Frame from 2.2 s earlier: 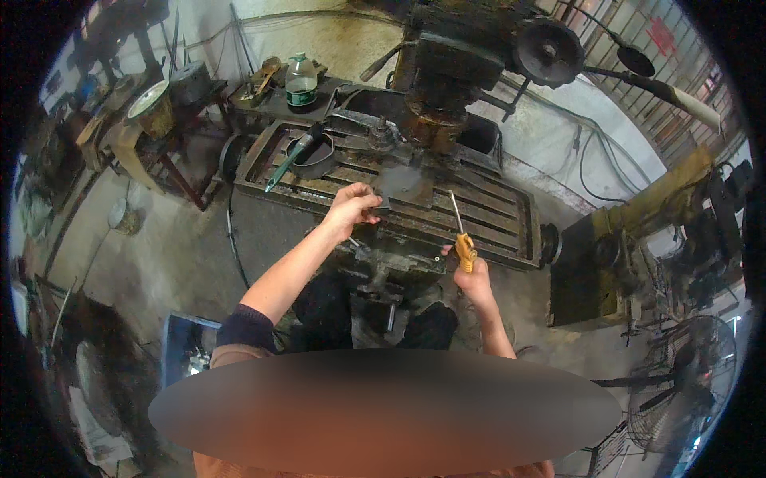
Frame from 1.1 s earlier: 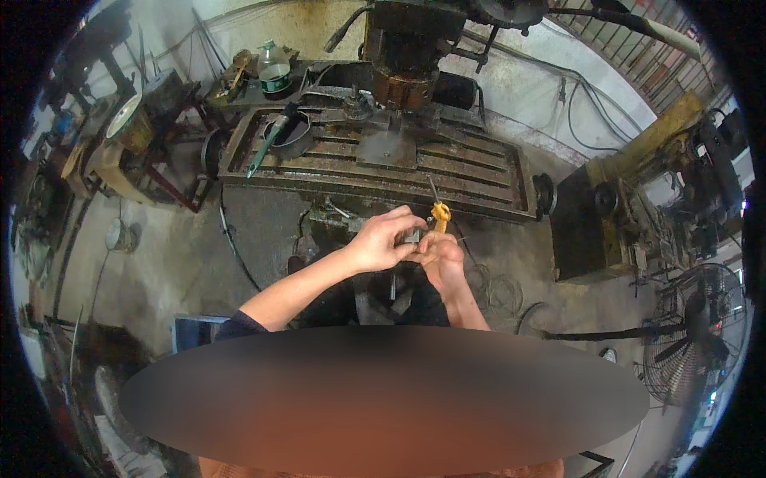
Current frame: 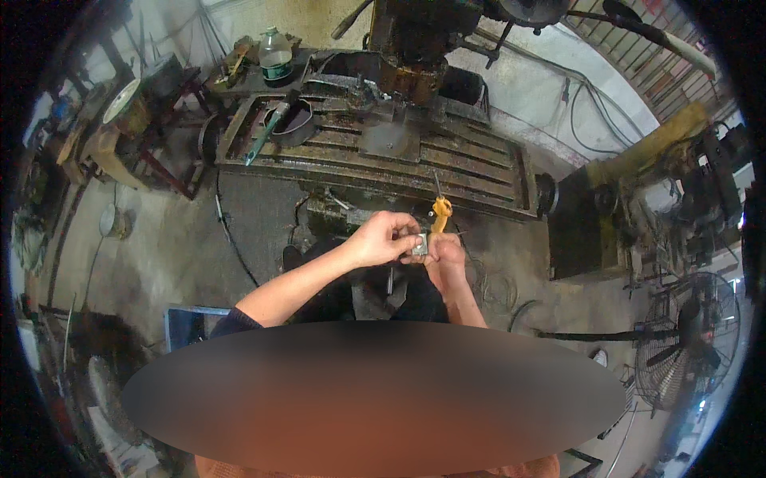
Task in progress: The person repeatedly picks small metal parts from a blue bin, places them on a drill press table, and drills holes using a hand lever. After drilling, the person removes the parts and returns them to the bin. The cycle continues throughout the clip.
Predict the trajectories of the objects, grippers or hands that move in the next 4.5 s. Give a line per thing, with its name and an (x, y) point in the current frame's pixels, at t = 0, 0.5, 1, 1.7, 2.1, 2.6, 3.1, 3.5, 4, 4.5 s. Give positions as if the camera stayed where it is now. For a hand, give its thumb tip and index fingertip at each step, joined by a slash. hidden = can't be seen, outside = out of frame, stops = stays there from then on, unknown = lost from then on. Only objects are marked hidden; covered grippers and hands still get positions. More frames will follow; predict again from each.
green-handled brush: (269, 129) (269, 129) (269, 129) (269, 129) (269, 129) (269, 129) (269, 129) (276, 118) (262, 120) (253, 115)
drill press feed lever with white grip: (652, 36) (652, 36) (652, 36) (652, 36) (647, 26) (625, 79) (604, 97) (602, 103) (591, 111) (585, 114)
small square metal part: (419, 244) (394, 146) (391, 133) (388, 119) (400, 115) (398, 119) (394, 117) hidden hidden hidden
left hand: (416, 242)/(415, 237) (391, 150)/(390, 145) (385, 123)/(387, 115) (383, 120)/(386, 114) (399, 121)/(394, 108) (401, 122)/(390, 117) (393, 121)/(389, 110) (276, 131)/(273, 109) (262, 135)/(258, 120) (248, 124)/(247, 121)
right hand: (434, 247)/(433, 255) (467, 265)/(456, 271) (476, 292)/(470, 294) (633, 193)/(622, 179) unknown

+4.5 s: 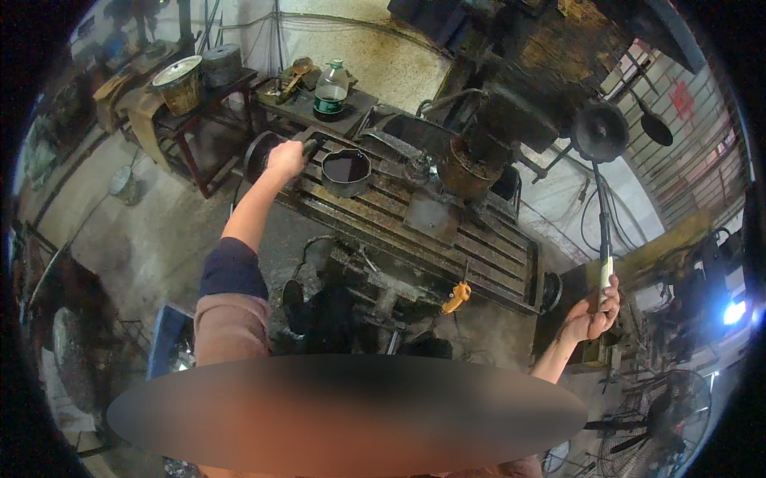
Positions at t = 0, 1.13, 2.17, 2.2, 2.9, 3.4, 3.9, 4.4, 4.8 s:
green-handled brush: (306, 148) (253, 177) (293, 174) (290, 175) (322, 164) (353, 154) (336, 171) stops
drill press feed lever with white grip: (606, 239) (626, 231) (677, 199) (675, 197) (669, 191) (671, 193) stops
left hand: (298, 155)/(297, 151) (266, 170)/(266, 165) (284, 168)/(284, 173) (279, 171)/(279, 176) (173, 244)/(171, 235) (338, 170)/(339, 157) (329, 186)/(325, 162) (288, 223)/(294, 212) (304, 256)/(309, 246)
right hand: (603, 310)/(599, 309) (641, 297)/(636, 292) (719, 237)/(710, 223) (718, 235)/(709, 222) (706, 213)/(699, 204) (710, 216)/(703, 206) (678, 257)/(686, 238) (444, 305)/(442, 296) (464, 315)/(474, 305)

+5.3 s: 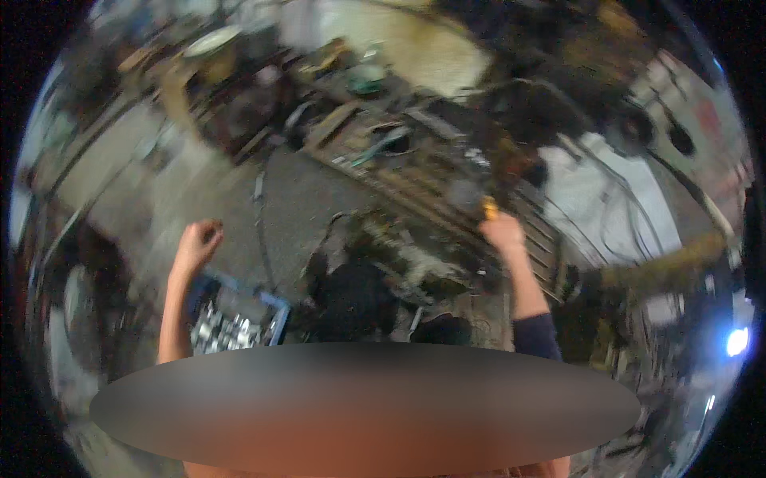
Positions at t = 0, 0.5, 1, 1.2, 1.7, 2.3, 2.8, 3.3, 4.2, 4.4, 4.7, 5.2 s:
yellow air blow gun: (490, 208) (487, 285) (453, 311) (441, 321) (357, 322) (453, 320) (515, 288) (492, 272) stops
drill press feed lever with white grip: (694, 191) (694, 191) (694, 191) (694, 191) (694, 191) (694, 191) (694, 191) (694, 191) (694, 191) (694, 191) (675, 217) (660, 223)
small square metal part: hidden hidden hidden hidden (296, 271) (395, 254) (448, 211) (472, 173) stops
left hand: (220, 236)/(218, 230) (230, 329)/(229, 316) (234, 333)/(237, 327) (235, 333)/(229, 325) (300, 269)/(293, 267) (389, 246)/(396, 242) (446, 215)/(446, 201) (459, 184)/(468, 180) (472, 182)/(466, 171) stops
right hand: (484, 227)/(493, 226) (499, 313)/(499, 311) (463, 337)/(457, 326) (451, 348)/(446, 336) (379, 344)/(386, 338) (456, 346)/(452, 341) (501, 305)/(492, 291) (486, 284)/(489, 274) (583, 311)/(585, 295) (724, 256)/(736, 234) (698, 292)/(699, 261) (667, 286)/(667, 266)

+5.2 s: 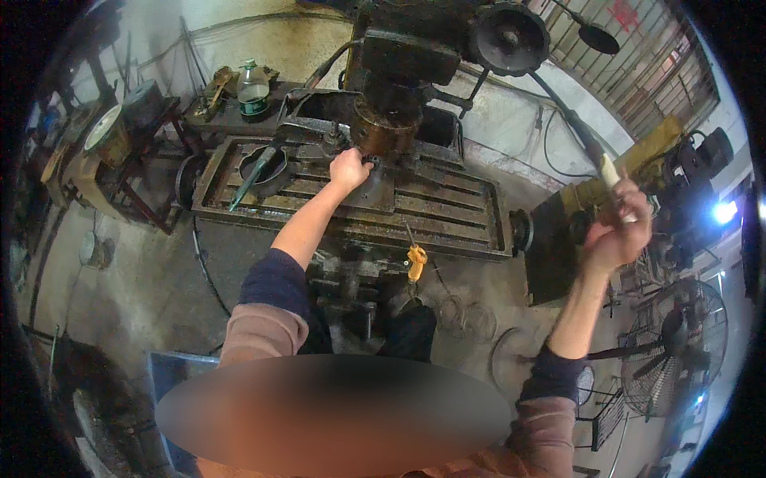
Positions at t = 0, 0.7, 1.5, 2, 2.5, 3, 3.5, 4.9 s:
green-handled brush: (253, 176) (253, 176) (321, 184) (348, 171) (351, 183) (350, 189) (359, 196) (366, 177)
drill press feed lever with white grip: (591, 146) (585, 149) (583, 146) (582, 149) (572, 155) (565, 155) (562, 159) (608, 110)
left hand: (371, 168)/(360, 161) (328, 175)/(339, 155) (309, 195)/(310, 187) (344, 175)/(343, 169) (345, 190)/(344, 182) (339, 197)/(339, 187) (349, 203)/(346, 194) (352, 188)/(350, 176)
right hand: (628, 219)/(622, 194) (619, 231)/(619, 211) (622, 230)/(618, 211) (610, 229)/(611, 212) (598, 234)/(594, 223) (594, 243)/(583, 230) (587, 243)/(580, 234) (668, 142)/(659, 136)

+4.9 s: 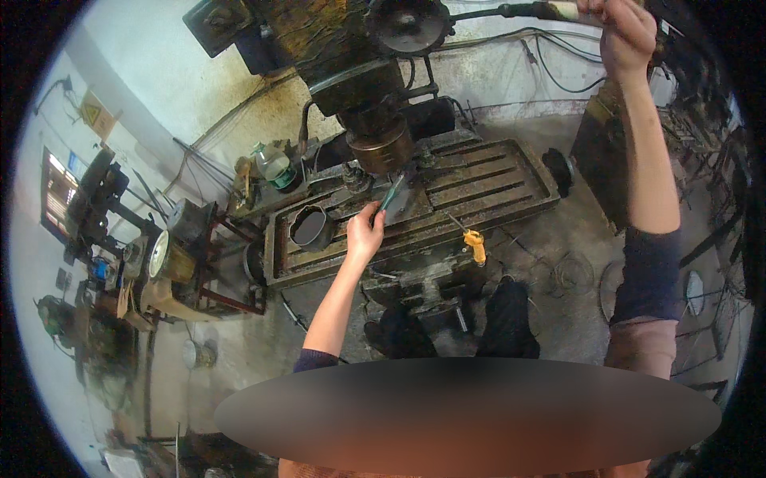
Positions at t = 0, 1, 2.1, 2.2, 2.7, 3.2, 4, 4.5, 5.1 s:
yellow air blow gun: (473, 239) (473, 239) (422, 194) (435, 197) (440, 308) (429, 328) (442, 326) (425, 360) (436, 343)
green-handled brush: (389, 196) (302, 234) (303, 243) stops
drill press feed lever with white grip: (533, 11) outside stops
small square metal part: hidden hidden hidden hidden hidden hidden hidden (310, 413) (374, 322)
left hand: (383, 211)/(376, 202) (310, 252)/(298, 237) (304, 315)/(302, 313) (304, 326)/(302, 323) (380, 301)/(390, 300) (311, 400)/(305, 391) (345, 422)/(340, 420) (303, 411)/(303, 407) (374, 321)/(371, 320)
right hand: outside (496, 257)/(492, 248) (436, 213)/(444, 203) (448, 217)/(458, 207) (465, 324)/(462, 317) (453, 346)/(438, 342) (466, 344)/(450, 338) (452, 371)/(440, 360) (461, 355)/(468, 346)

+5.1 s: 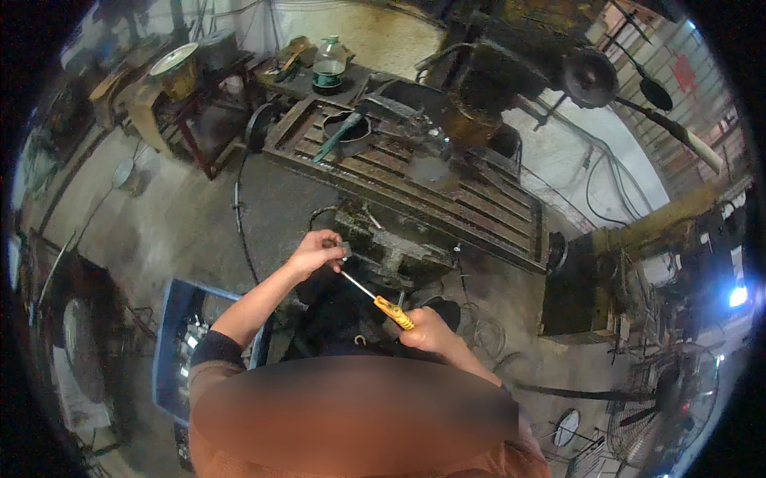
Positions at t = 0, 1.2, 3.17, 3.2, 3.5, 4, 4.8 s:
yellow air blow gun: (388, 308) (467, 247) stops
drill press feed lever with white grip: (677, 131) (677, 131) (632, 171) (632, 171) (631, 185) (624, 188) (607, 178)
small square metal part: (342, 251) (443, 154) (440, 150) (440, 150) hidden hidden hidden
left hand: (344, 251)/(341, 248) (439, 163)/(439, 158) (440, 156)/(435, 146) (440, 155)/(436, 144) (382, 178)/(385, 164) (207, 306)/(202, 299) (233, 322)/(225, 319)
right hand: (400, 334)/(408, 330) (488, 314)/(488, 305) (646, 249)/(651, 232) (644, 249)/(650, 232) (648, 253)/(651, 235) (645, 247)/(648, 231) (620, 253)/(619, 242)

